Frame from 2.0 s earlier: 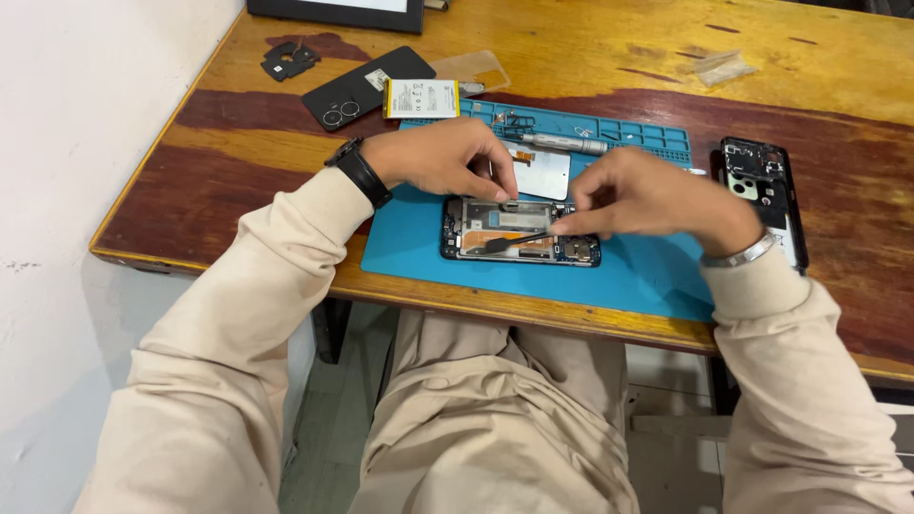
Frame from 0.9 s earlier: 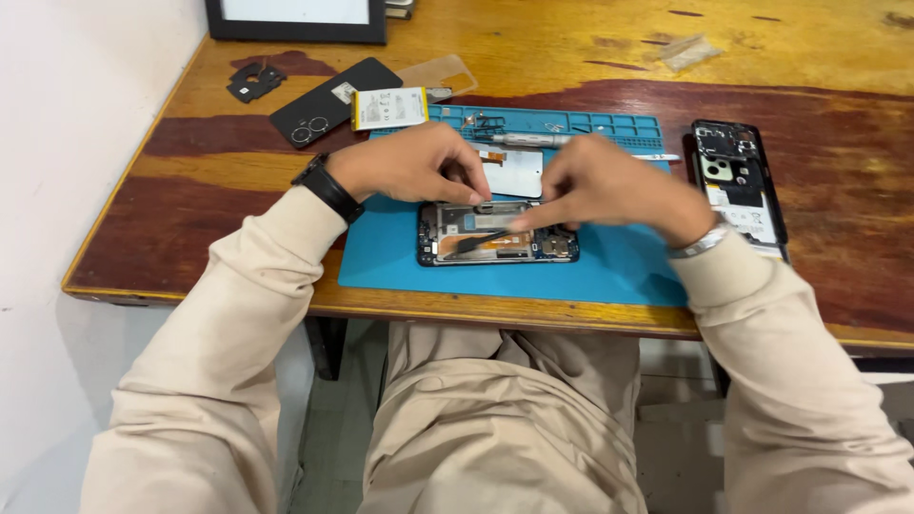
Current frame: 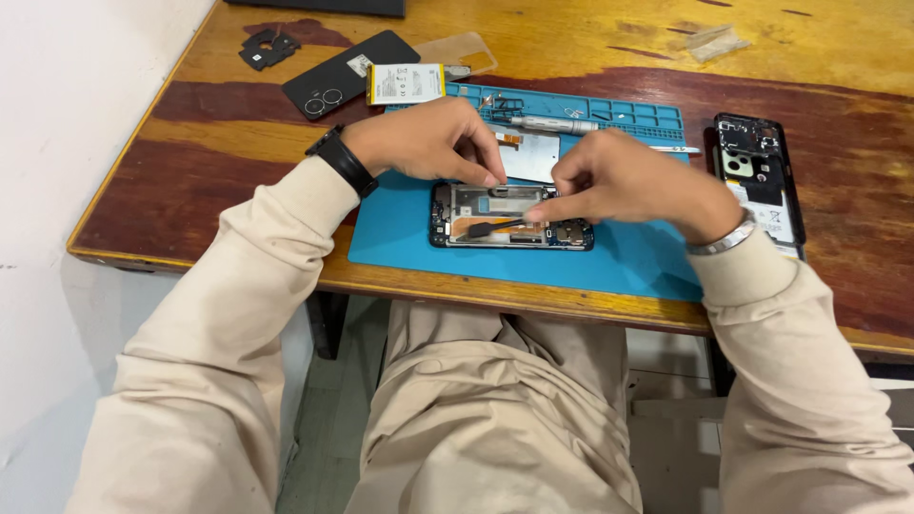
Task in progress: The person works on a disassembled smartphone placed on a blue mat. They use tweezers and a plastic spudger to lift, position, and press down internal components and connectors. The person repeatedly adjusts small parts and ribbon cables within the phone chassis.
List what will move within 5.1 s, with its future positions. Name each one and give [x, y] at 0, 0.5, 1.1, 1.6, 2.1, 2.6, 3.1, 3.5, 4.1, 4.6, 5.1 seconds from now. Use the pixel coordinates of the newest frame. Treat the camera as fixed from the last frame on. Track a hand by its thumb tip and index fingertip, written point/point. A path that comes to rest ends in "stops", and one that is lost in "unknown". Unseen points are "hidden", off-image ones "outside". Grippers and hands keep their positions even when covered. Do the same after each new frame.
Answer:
black cleaning brush: [523, 221] [506, 212] [473, 238] [467, 229] [484, 200] [486, 202] [511, 191] [529, 229] [512, 224] [533, 223] [516, 223]
left hand: [489, 186]/[500, 182] [495, 175]/[485, 165] [480, 214]/[469, 186] [479, 211]/[476, 183] [477, 195]/[485, 192] [470, 231]/[468, 221] [472, 225]/[465, 219] [474, 214]/[472, 216] [477, 208]/[475, 213] [478, 207]/[474, 214] [474, 209]/[464, 213]
right hand: [535, 222]/[595, 212] [524, 256]/[519, 217] [495, 249]/[487, 232] [495, 243]/[491, 223] [493, 217]/[497, 204] [494, 219]/[498, 208] [516, 212]/[536, 208] [538, 233]/[582, 230] [527, 228]/[568, 229] [540, 231]/[582, 222] [530, 235]/[553, 217]

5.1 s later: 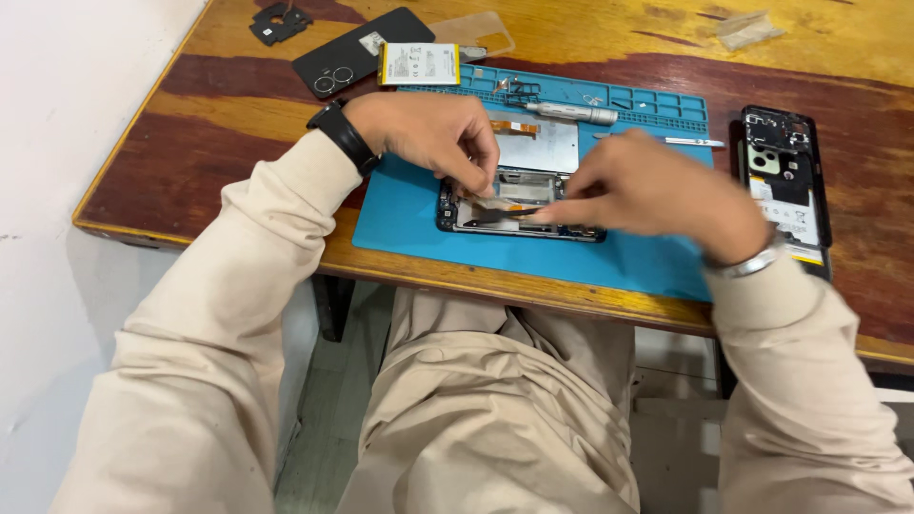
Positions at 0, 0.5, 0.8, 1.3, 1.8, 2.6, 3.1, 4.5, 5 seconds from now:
black cleaning brush: [528, 213] [530, 205] [527, 208] [530, 209] [541, 182] [561, 215] [581, 216] [592, 217] [600, 214]
orange ribbon cable: [507, 207] [509, 211] [510, 213] [511, 219] [534, 213] [509, 210] stops
left hand: [485, 197]/[475, 201] [489, 196]/[477, 199] [486, 194]/[476, 199] [491, 215]/[481, 208] [521, 238]/[515, 214] [527, 215]/[521, 208] [525, 216]/[521, 207] stops
right hand: [542, 226]/[566, 208] [542, 235]/[580, 214] [545, 241]/[545, 226] [539, 231]/[553, 220] [541, 207]/[546, 196] [568, 220]/[615, 221] [592, 221]/[643, 225] [607, 215]/[650, 222] [618, 211]/[665, 218]

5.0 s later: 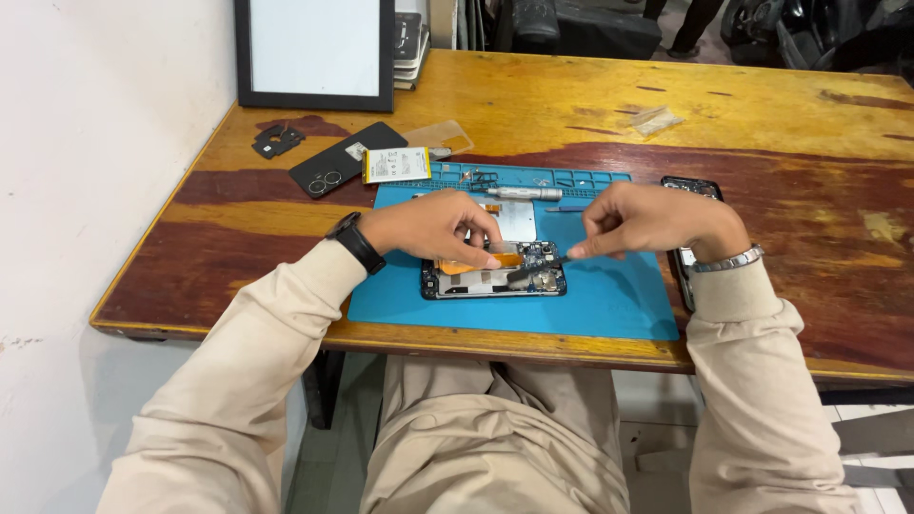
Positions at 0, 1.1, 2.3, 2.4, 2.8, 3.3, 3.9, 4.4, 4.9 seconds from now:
black cleaning brush: [561, 260] [558, 251] [542, 255] [539, 256] [529, 261] [561, 158] [576, 189] [587, 190] [587, 190]
blue-handled metal pry tool: [577, 208] [577, 208] [577, 208] [577, 208] [577, 208] [577, 208] [577, 208] [546, 211] [521, 214]
left hand: [493, 270]/[496, 259] [493, 267]/[496, 258] [474, 273]/[498, 256] [477, 265]/[497, 252] [476, 253]/[496, 240] stops
right hand: [576, 256]/[616, 258] [577, 251]/[616, 251] [558, 255]/[587, 256] [562, 258]/[602, 257] [545, 264]/[593, 253] [585, 164]/[602, 174] [606, 195]/[602, 175] [599, 213]/[600, 196] [532, 188]/[529, 187]

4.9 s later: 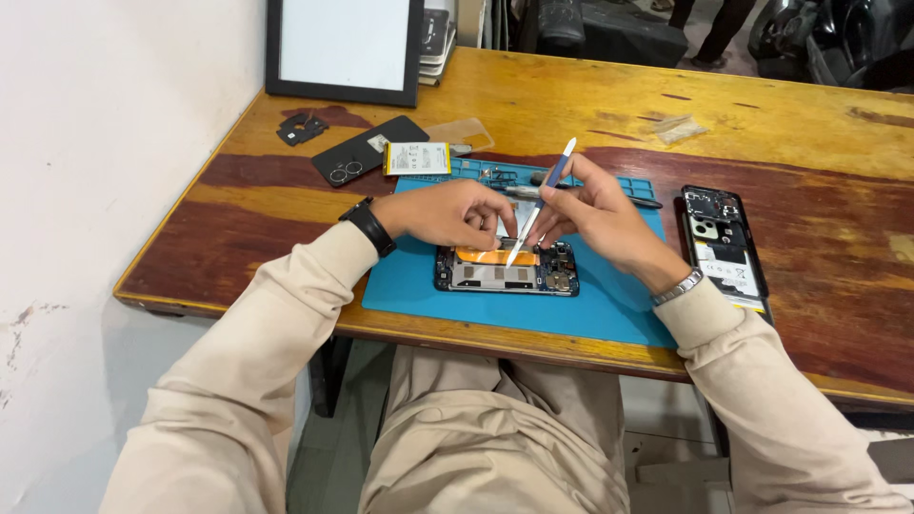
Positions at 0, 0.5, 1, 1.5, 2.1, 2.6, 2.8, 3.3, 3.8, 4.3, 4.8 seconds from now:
blue-handled metal pry tool: [540, 203] [526, 212] stops
right hand: [548, 188]/[545, 186] [536, 198]/[529, 191] stops

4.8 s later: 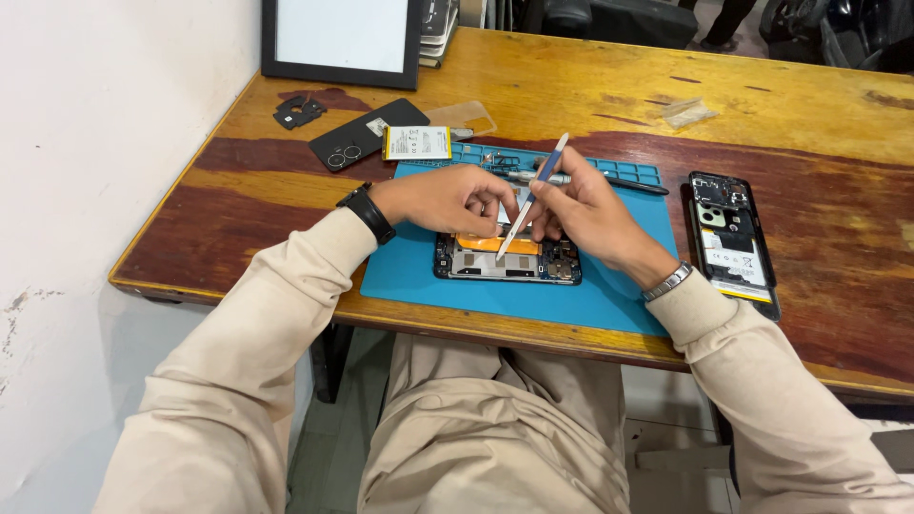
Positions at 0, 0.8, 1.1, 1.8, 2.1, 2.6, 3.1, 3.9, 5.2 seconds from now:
right hand: [535, 184]/[534, 180] [530, 189]/[528, 183] [531, 183]/[533, 179] [535, 182]/[535, 175] [532, 183]/[531, 180] [532, 181]/[534, 177] [531, 186]/[532, 183] [549, 180]/[552, 176] [545, 183]/[550, 181]

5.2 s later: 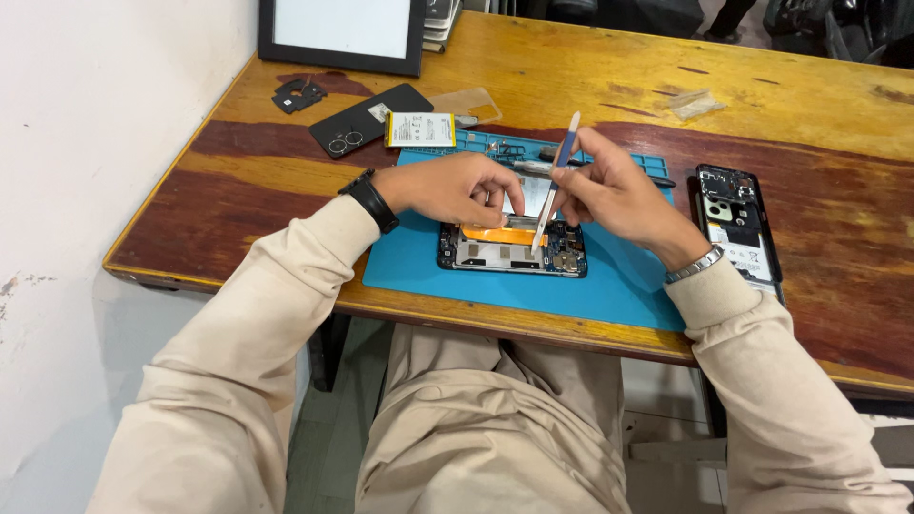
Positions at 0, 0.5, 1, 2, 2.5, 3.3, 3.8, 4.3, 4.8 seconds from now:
blue-handled metal pry tool: [556, 183] [559, 174] [557, 180] [537, 188] [571, 152] [603, 125] [600, 130] [533, 190] [531, 193]
left hand: [502, 226]/[515, 220] [501, 224]/[514, 219] [501, 224]/[514, 218] [501, 225]/[512, 218] [504, 226]/[519, 207] [517, 196]/[500, 204] [486, 257]/[484, 247] [491, 220]/[486, 220] [492, 221]/[489, 223]
right hand: [554, 173]/[559, 171] [560, 166]/[560, 162] [557, 173]/[560, 170] [541, 178]/[539, 171] [582, 138]/[583, 135] [614, 111]/[623, 103] [603, 119]/[611, 111] [536, 184]/[554, 175] [535, 187]/[538, 186]

